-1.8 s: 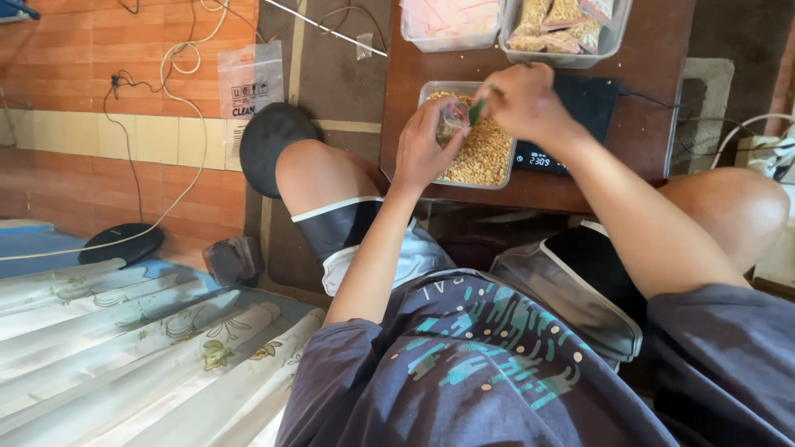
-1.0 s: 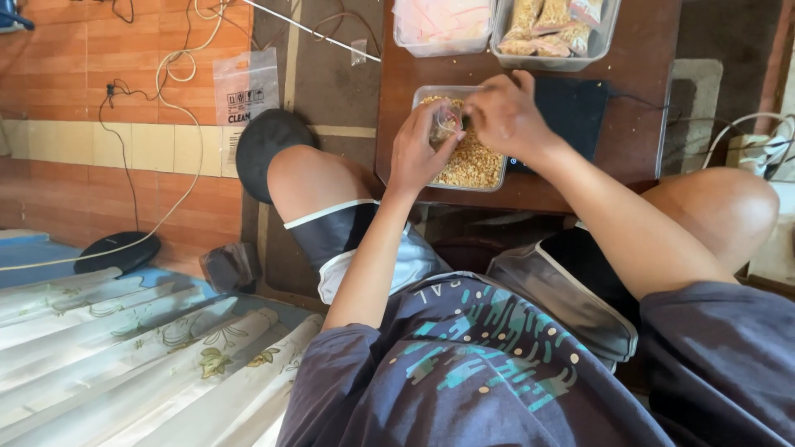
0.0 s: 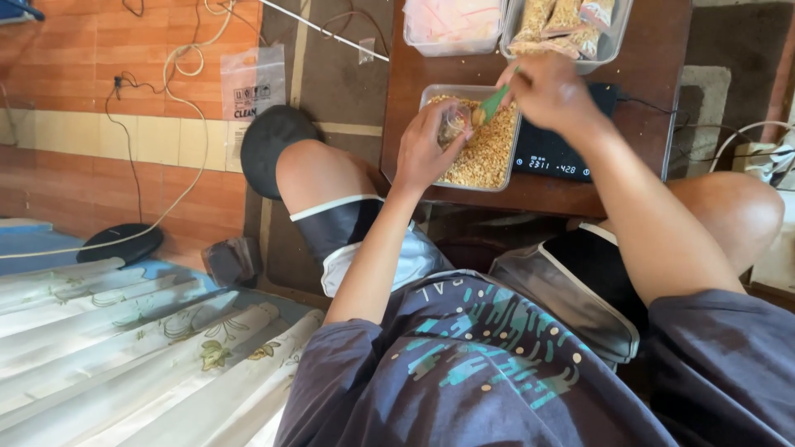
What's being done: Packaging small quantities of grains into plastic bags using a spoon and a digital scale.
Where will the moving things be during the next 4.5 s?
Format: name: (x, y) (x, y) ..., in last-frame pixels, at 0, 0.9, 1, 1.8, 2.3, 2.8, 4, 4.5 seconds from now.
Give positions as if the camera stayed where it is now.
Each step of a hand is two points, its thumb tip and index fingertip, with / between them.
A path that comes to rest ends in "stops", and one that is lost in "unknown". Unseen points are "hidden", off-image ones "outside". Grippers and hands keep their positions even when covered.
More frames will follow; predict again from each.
green plastic spoon: (498, 98) (498, 95) (505, 80) (499, 93) (479, 108) (488, 89) stops
right hand: (513, 79)/(498, 88) (512, 71)/(499, 83) (521, 54)/(507, 69) (512, 67)/(500, 80) (496, 105)/(485, 104) (505, 63)/(493, 76) (503, 76)/(489, 80) (498, 66)/(488, 77)

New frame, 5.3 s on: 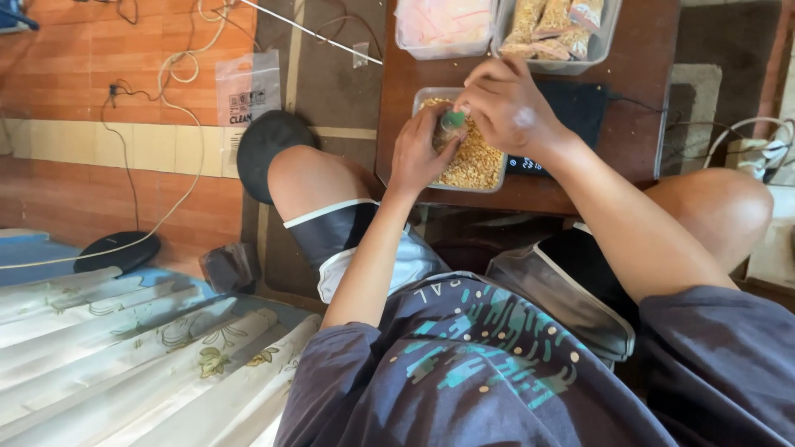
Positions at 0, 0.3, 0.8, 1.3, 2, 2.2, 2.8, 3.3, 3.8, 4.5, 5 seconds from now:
green plastic spoon: (455, 118) (454, 113) (465, 102) (477, 91) (463, 110) (483, 89) (465, 107) (469, 103) (473, 99) (463, 108) (468, 104)
right hand: (471, 98)/(462, 105) (476, 95)/(459, 105) (469, 111)/(464, 123) (491, 65)/(483, 79) (474, 93)/(468, 103) (497, 61)/(488, 73) (471, 85)/(465, 98) (470, 118)/(468, 129) (485, 74)/(476, 84) (473, 88)/(467, 99) (474, 115)/(469, 127)

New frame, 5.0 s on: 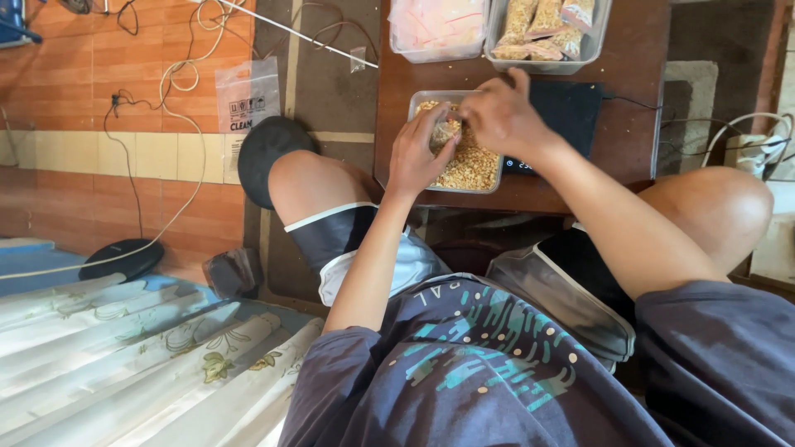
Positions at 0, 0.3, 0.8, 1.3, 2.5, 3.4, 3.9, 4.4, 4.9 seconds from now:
right hand: (470, 118)/(466, 130) (475, 78)/(470, 97) (469, 121)/(458, 128) (470, 89)/(465, 92) (479, 121)/(473, 129) (477, 115)/(470, 124) (465, 100)/(461, 109) (467, 115)/(462, 123) (465, 96)/(461, 101)

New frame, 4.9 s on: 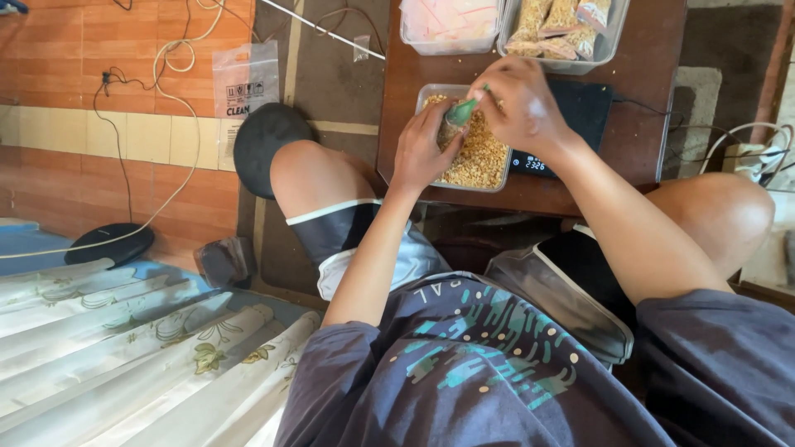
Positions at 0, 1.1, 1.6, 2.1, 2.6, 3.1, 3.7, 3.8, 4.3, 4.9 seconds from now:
green plastic spoon: (466, 109) (485, 104) (481, 102) (459, 120) (458, 115) (451, 121) (472, 118) (491, 99) (487, 98) (464, 115)
right hand: (477, 93)/(472, 98) (503, 87)/(489, 90) (490, 78)/(486, 90) (473, 102)/(469, 111) (474, 95)/(467, 109) (464, 102)/(461, 115) (478, 109)/(473, 116) (504, 73)/(491, 92) (505, 77)/(493, 85) (476, 100)/(471, 108)

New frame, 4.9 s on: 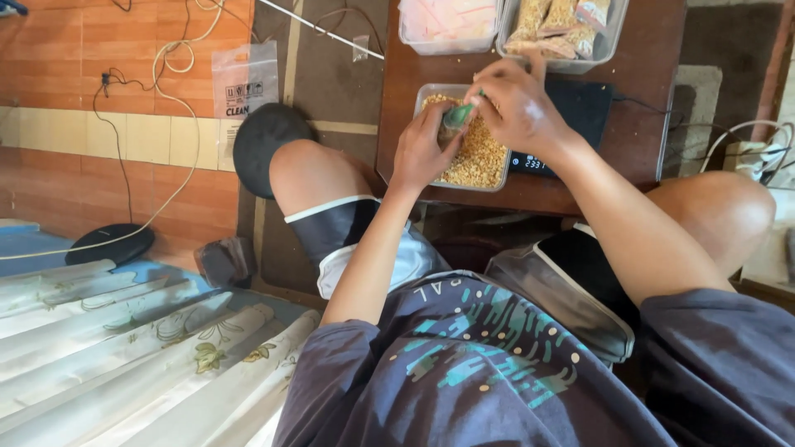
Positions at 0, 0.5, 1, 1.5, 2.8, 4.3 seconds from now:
green plastic spoon: (462, 113) (484, 105) (490, 84) (483, 91) (476, 111) (493, 80)
right hand: (474, 98)/(470, 106) (493, 78)/(486, 93) (507, 62)/(499, 78) (495, 65)/(488, 75) (502, 107)/(496, 123) (508, 58)/(503, 66)

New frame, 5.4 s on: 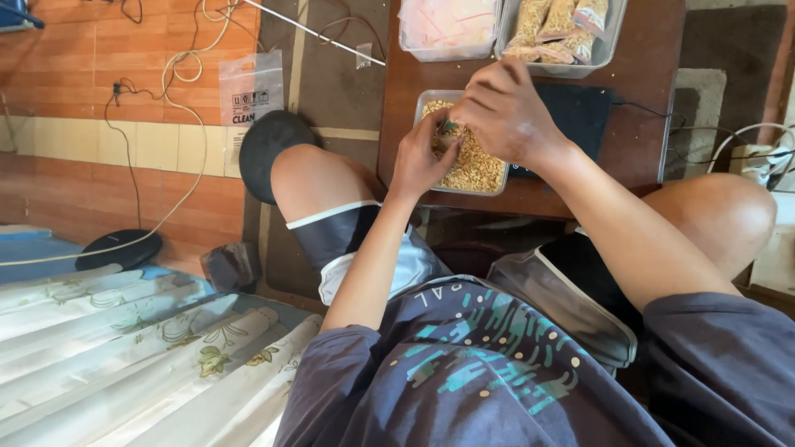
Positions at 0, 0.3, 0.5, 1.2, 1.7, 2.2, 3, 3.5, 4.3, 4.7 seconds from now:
green plastic spoon: (450, 125) (448, 132) (453, 131) (475, 112) hidden hidden hidden hidden hidden (489, 115)
small clear plastic bag of grains: (445, 138) (443, 139) (444, 140) (446, 132) (441, 133) (458, 132) (459, 133) (457, 135) (461, 127) outside
left hand: (457, 140)/(450, 115) (458, 141)/(450, 116) (460, 141)/(453, 117) (468, 142)/(451, 113) (464, 134)/(449, 124) (446, 122)/(450, 122) (448, 126)/(453, 129) (450, 129)/(457, 121) (445, 120)/(448, 123) (443, 120)/(437, 105)
right hand: (460, 99)/(460, 119) (468, 109)/(463, 128) (470, 107)/(461, 124) (478, 98)/(479, 97) (446, 136)/(450, 125) (465, 121)/(468, 121) (471, 122)/(480, 124) (472, 123)/(469, 115) (462, 123)/(479, 121) outside/(570, 1)

